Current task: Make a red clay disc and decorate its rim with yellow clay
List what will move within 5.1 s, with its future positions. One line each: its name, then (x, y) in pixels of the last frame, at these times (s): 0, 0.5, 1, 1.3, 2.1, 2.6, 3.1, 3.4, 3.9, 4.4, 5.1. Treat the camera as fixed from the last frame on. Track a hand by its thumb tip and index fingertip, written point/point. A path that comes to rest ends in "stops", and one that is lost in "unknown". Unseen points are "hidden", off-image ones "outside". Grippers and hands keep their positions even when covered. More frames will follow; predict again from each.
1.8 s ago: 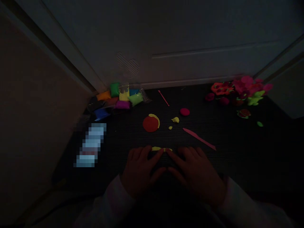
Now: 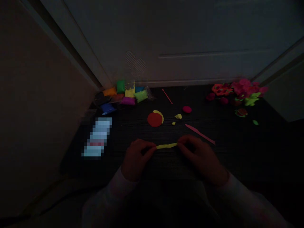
left hand: (155, 148)/(156, 147) (154, 149)/(155, 147) (154, 150)/(157, 145) (160, 155)/(162, 147) (161, 156)/(163, 146) (162, 157)/(163, 145) (163, 158)/(164, 146) (164, 159)/(166, 146) (161, 150)/(162, 144) (160, 149)/(162, 144) (155, 149)/(157, 145)
right hand: (181, 145)/(178, 143) (180, 145)/(177, 144) (178, 148)/(173, 141) (171, 151)/(166, 144) (171, 153)/(165, 145) (171, 154)/(164, 145) (171, 153)/(165, 144) (176, 152)/(169, 142) (170, 151)/(165, 144) (169, 147)/(166, 144) (173, 147)/(170, 145)

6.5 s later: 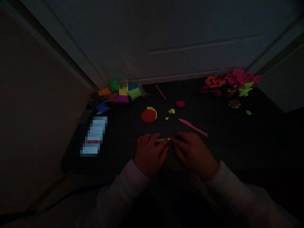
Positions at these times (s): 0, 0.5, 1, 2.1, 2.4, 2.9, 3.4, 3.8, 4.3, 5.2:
long yellow clay strip: (165, 139) (163, 140) (160, 141) (160, 142) (163, 133) (138, 116) (139, 113) (137, 112) (140, 115) (139, 116)
left hand: (166, 149)/(169, 140) (164, 148)/(165, 138) (149, 148)/(151, 140) (154, 145)/(156, 135) (162, 138)/(164, 135) (140, 111)/(141, 111) (141, 108)/(140, 108) (139, 107)/(138, 107) (142, 110)/(140, 109) (140, 110)/(140, 110)
right hand: (176, 148)/(170, 139) (175, 150)/(169, 139) (173, 150)/(167, 139) (169, 141)/(166, 140) (165, 137)/(161, 136) (153, 127)/(151, 124) (147, 122)/(145, 120) (148, 124)/(147, 123) (147, 126)/(143, 120) (150, 125)/(149, 124)

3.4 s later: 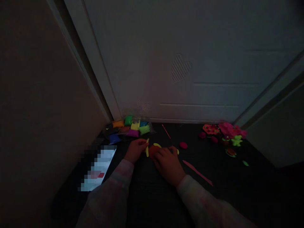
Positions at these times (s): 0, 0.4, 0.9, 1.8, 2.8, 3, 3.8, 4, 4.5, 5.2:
long yellow clay strip: (147, 148) (146, 147) (149, 150) (147, 151) (149, 149) (148, 148) (152, 149) (152, 149) (152, 153) (150, 155)
left hand: (150, 144)/(149, 143) (149, 143)/(147, 143) (151, 146)/(149, 145) (149, 145)/(149, 146) (149, 144)/(147, 143) (148, 143)/(147, 142) (151, 146)/(151, 144) (151, 146)/(151, 144) (152, 150)/(151, 147) (151, 150)/(151, 151)
right hand: (155, 160)/(153, 157) (156, 162)/(154, 161) (154, 163)/(152, 156) (157, 163)/(156, 161) (157, 161)/(154, 158) (157, 163)/(154, 160) (156, 160)/(155, 155) (158, 158)/(156, 155) (156, 162)/(155, 161) (155, 165)/(153, 164)

